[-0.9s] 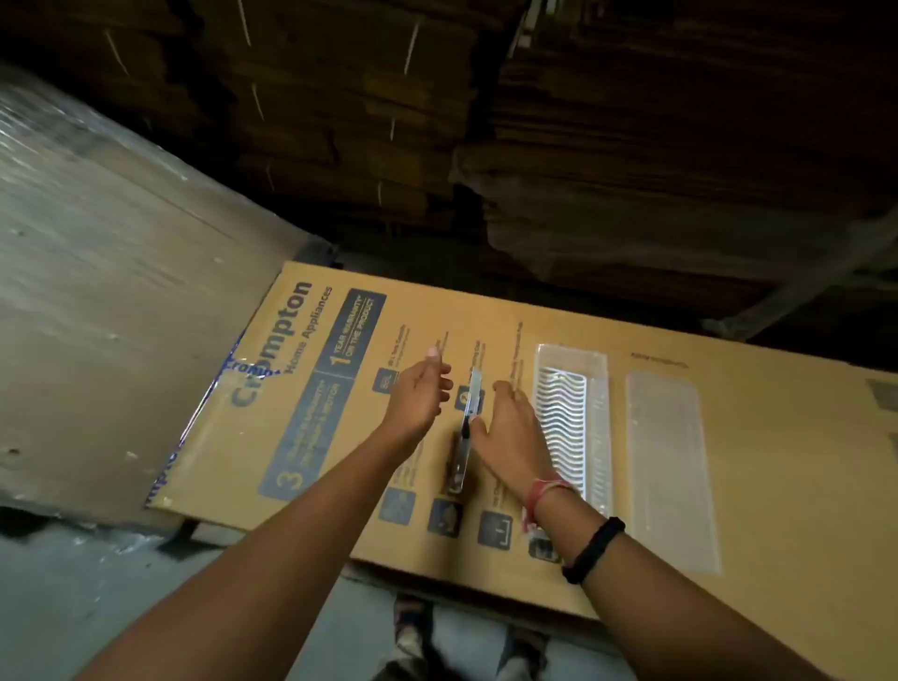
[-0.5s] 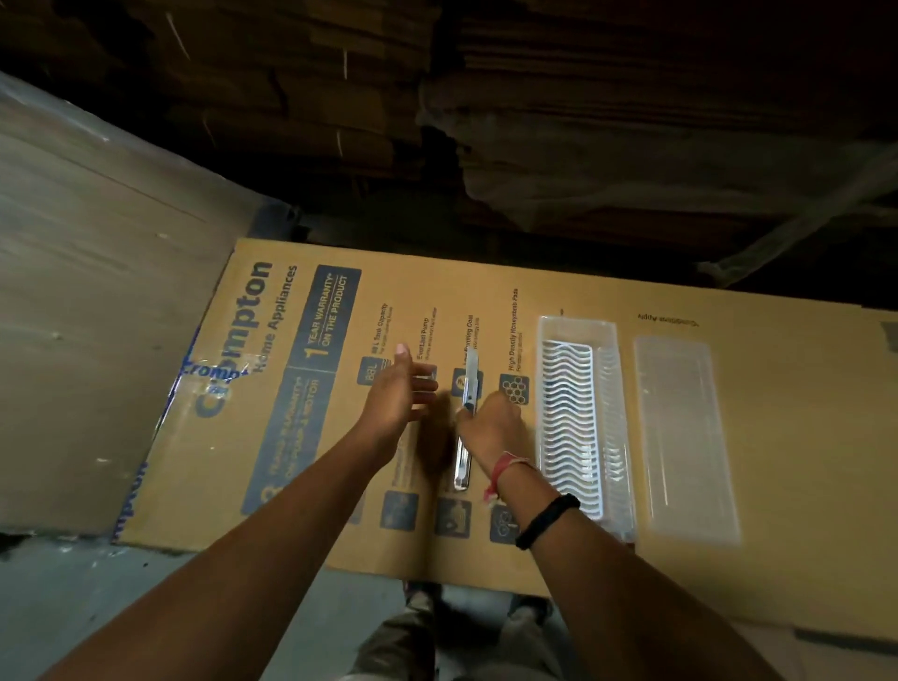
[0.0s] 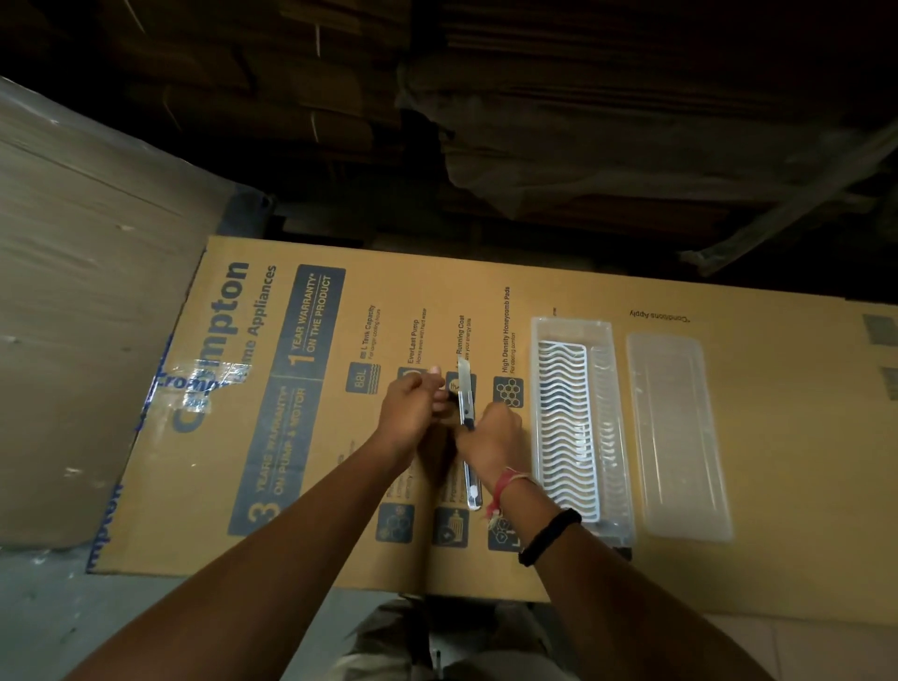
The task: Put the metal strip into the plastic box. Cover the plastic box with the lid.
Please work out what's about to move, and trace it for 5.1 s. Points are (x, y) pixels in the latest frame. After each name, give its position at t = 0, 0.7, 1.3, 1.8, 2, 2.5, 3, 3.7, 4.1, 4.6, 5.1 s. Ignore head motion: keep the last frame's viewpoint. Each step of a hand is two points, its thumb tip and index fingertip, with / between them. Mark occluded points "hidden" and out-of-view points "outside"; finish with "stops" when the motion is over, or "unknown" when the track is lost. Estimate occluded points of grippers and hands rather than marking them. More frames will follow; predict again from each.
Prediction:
metal strip-shaped utility knife: (469, 431) (491, 399) (563, 417) (585, 438) (586, 439) (577, 417) (570, 419) stops
translucent plastic lid: (678, 433) (678, 433) (678, 433) (678, 433) (678, 433) (678, 433) (678, 433) (676, 434) (697, 419) (591, 427) (579, 425)
left hand: (435, 368)/(447, 386) (493, 377)/(498, 386) (569, 374)/(576, 390) (593, 412)/(583, 408) (596, 415)/(582, 412) (587, 400)/(576, 368) (576, 402)/(572, 370) (565, 398)/(571, 368) (571, 387)/(570, 364) (536, 376)/(535, 409) (538, 410)/(530, 418)
right hand: (457, 425)/(475, 431) (485, 403)/(506, 396) (561, 442)/(568, 415) (594, 474)/(607, 448) (597, 463)/(601, 445) (595, 427)/(594, 430) (578, 419)/(567, 426) (635, 456)/(690, 424) (655, 434)/(710, 401) (554, 447)/(605, 400) (538, 453)/(603, 407)

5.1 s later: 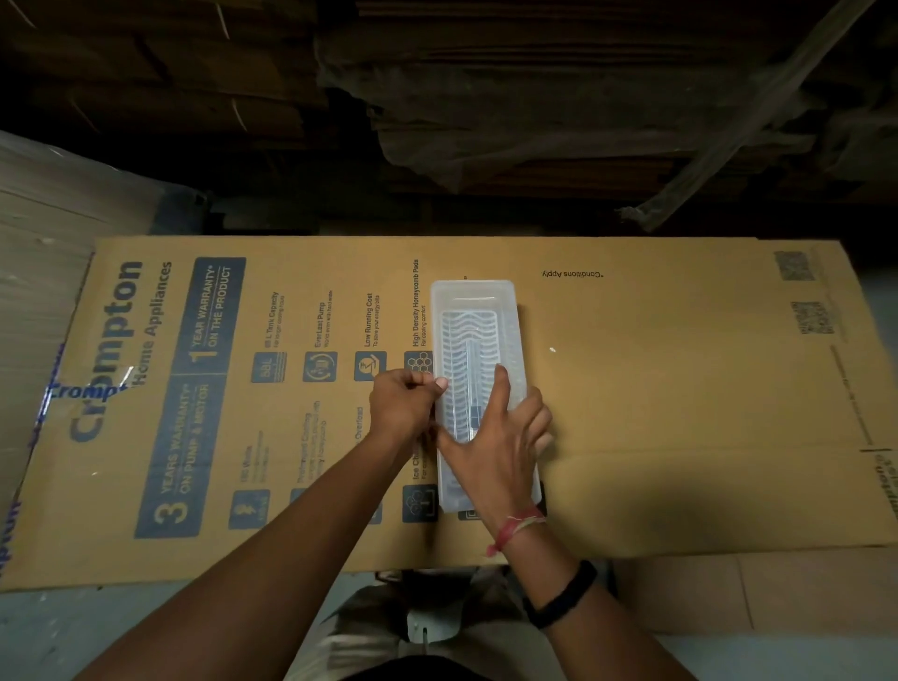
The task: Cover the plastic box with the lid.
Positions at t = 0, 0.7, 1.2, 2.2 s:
left hand: (442, 380)/(436, 389) (444, 410)/(440, 428) (433, 357)/(424, 381) (437, 271)/(432, 286)
right hand: (436, 423)/(501, 370) (520, 474)/(528, 476) (541, 376)/(540, 397) (505, 279)/(506, 289)

